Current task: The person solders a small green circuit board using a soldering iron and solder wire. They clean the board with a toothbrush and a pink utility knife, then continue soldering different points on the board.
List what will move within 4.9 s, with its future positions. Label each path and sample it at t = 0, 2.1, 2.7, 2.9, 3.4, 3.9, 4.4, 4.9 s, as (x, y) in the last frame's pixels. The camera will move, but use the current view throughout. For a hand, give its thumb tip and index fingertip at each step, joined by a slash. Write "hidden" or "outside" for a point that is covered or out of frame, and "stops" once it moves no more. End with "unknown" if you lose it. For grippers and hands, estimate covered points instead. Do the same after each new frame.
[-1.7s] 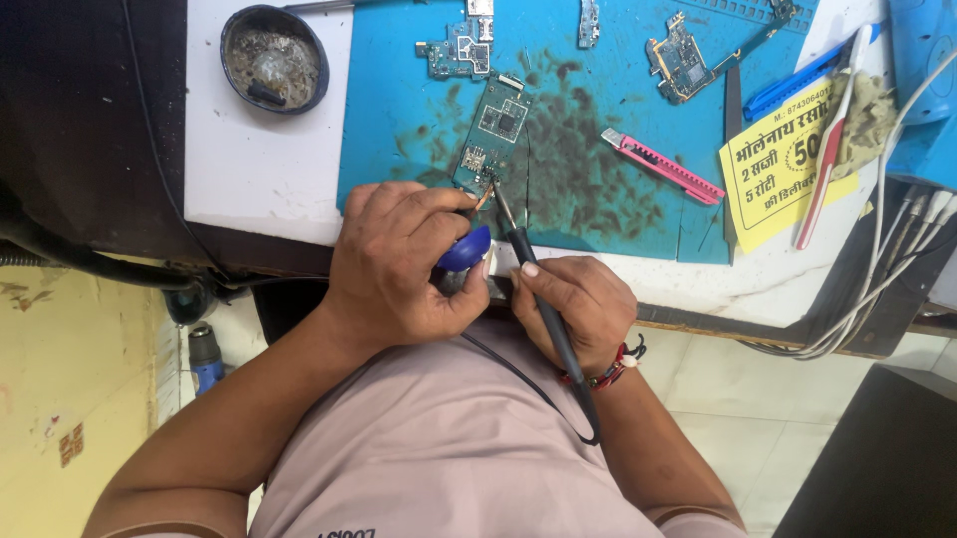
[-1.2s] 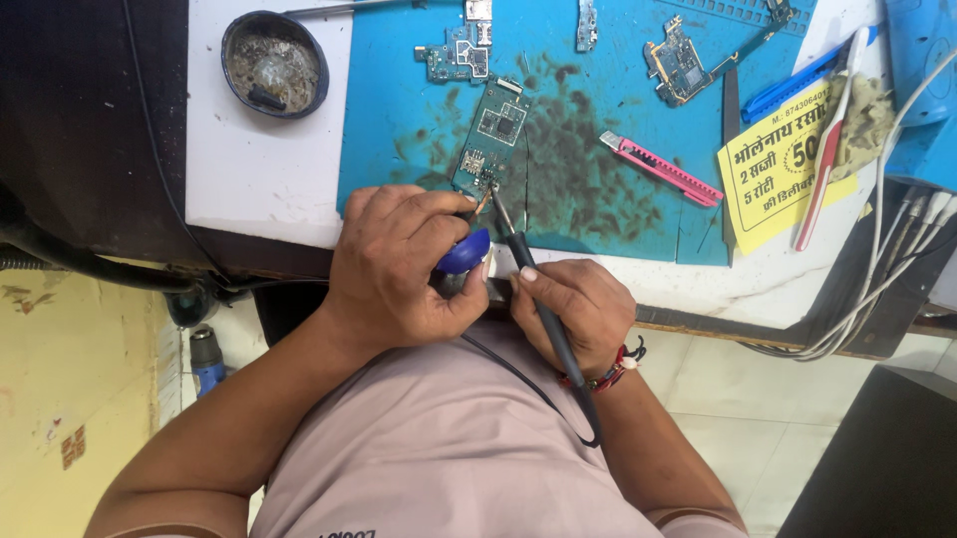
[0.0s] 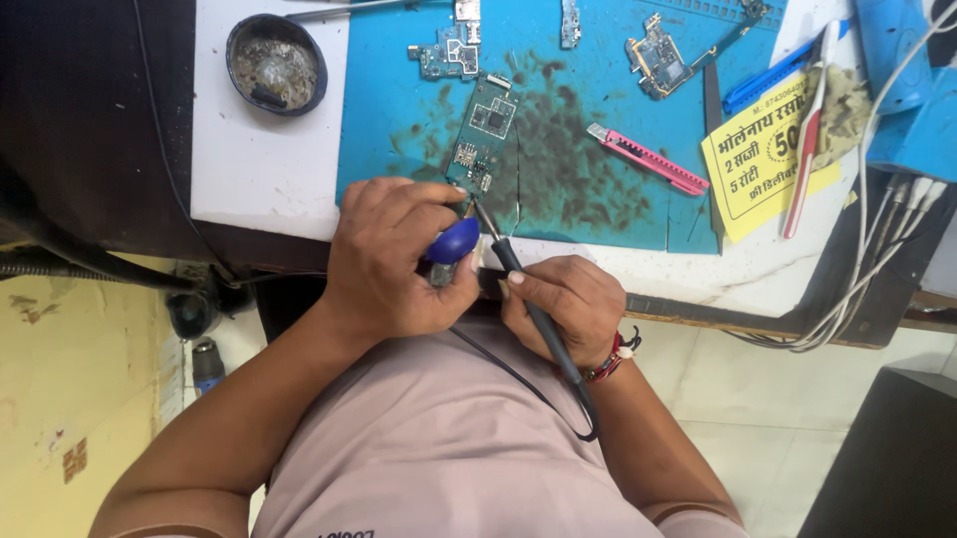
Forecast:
small blue-purple wire spool: (452, 241) (388, 104) stops
red and white toothbrush: (810, 131) (810, 131) (817, 133) (805, 171) (584, 229) (595, 217) (566, 228) (624, 212)
left hand: (464, 253)/(454, 225) (442, 294)/(442, 261) (473, 204)/(467, 152) (477, 209)/(472, 156) (475, 226)/(487, 147) stops
right hand: (510, 280)/(518, 277) (282, 36)/outside (804, 145)/(828, 129) (812, 160)/(822, 134) (564, 244)/(546, 206) (554, 238)/(525, 192) (539, 238)/(512, 210) (566, 209)/(568, 184)

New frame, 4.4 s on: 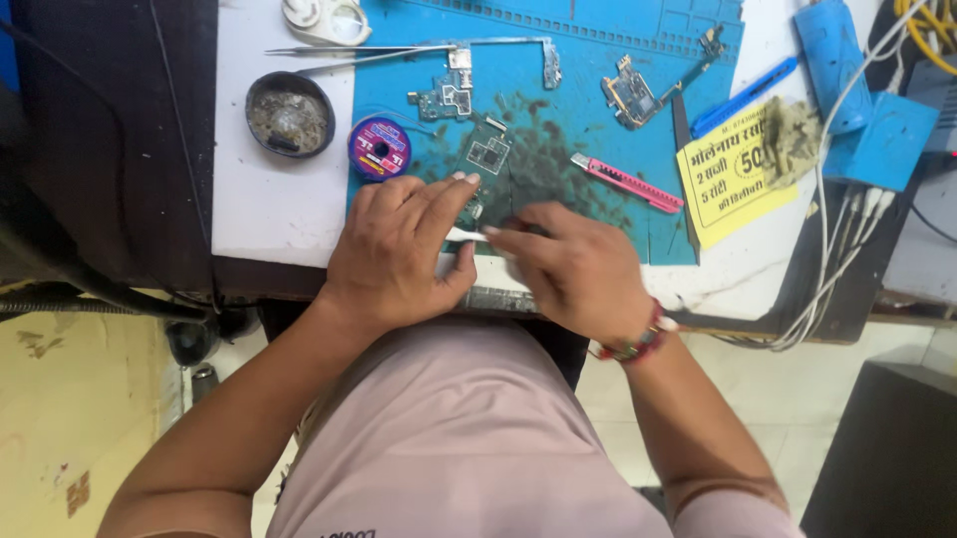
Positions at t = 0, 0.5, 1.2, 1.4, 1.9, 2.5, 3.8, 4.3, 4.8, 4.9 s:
small green circuit board: (478, 170) (477, 172) (476, 164) (474, 165) (489, 161) (494, 163) (496, 159) (493, 163) stops
red and white toothbrush: (550, 247) (600, 230) (552, 237) (554, 235) (562, 238) (570, 237) (571, 238) (572, 229) (616, 243) (612, 243)
right hand: (527, 257)/(500, 232) (551, 230)/(550, 207) (512, 247)/(480, 210) (510, 250)/(482, 210) (510, 252)/(484, 211) (515, 244)/(484, 215) (522, 239)/(489, 209) (508, 249)/(483, 209) (572, 208)/(574, 191) (569, 210)/(573, 193)

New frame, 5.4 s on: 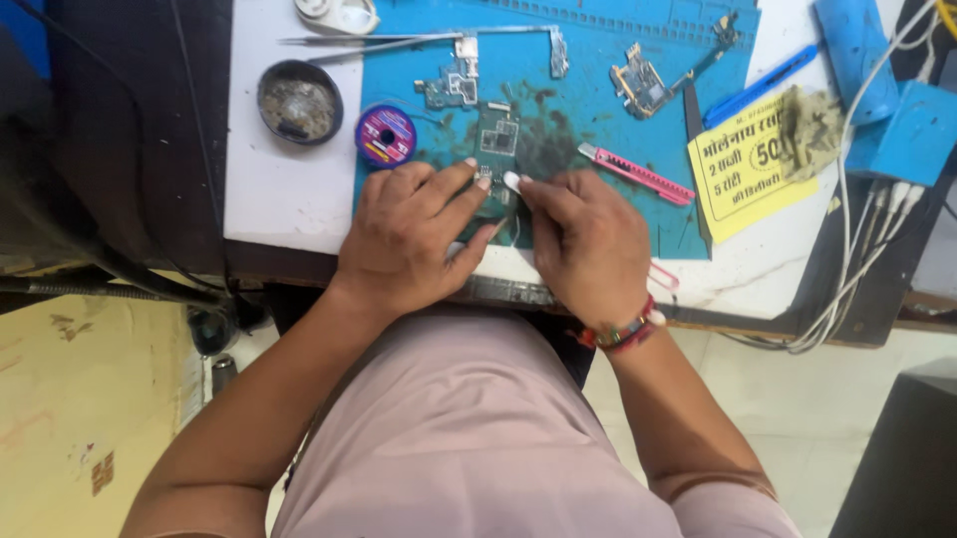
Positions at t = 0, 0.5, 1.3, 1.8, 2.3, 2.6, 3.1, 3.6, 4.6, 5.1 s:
soldering iron with dark grey handle: hidden hidden hidden hidden hidden hidden hidden (626, 114) (557, 293) (552, 292)
small blue-purple wire spool: (386, 136) (386, 136) (386, 136) (386, 136) (398, 151) (390, 149) (157, 277) (252, 286) (455, 223) (458, 226)
red and white toothbrush: (591, 232) (575, 231) (702, 191) stops
left hand: (487, 232)/(483, 185) (486, 234)/(482, 188) (498, 228)/(483, 157) (471, 217)/(502, 185) (415, 188)/(398, 126) (395, 170)/(389, 130) (165, 312)/(147, 277) (291, 304)/(249, 255) (469, 239)/(464, 197) (468, 243)/(465, 202)
right hand: (527, 200)/(513, 181) (525, 205)/(511, 181) (622, 183)/(631, 163) (612, 191)/(612, 171) (503, 200)/(508, 151) (507, 199)/(517, 163) unknown

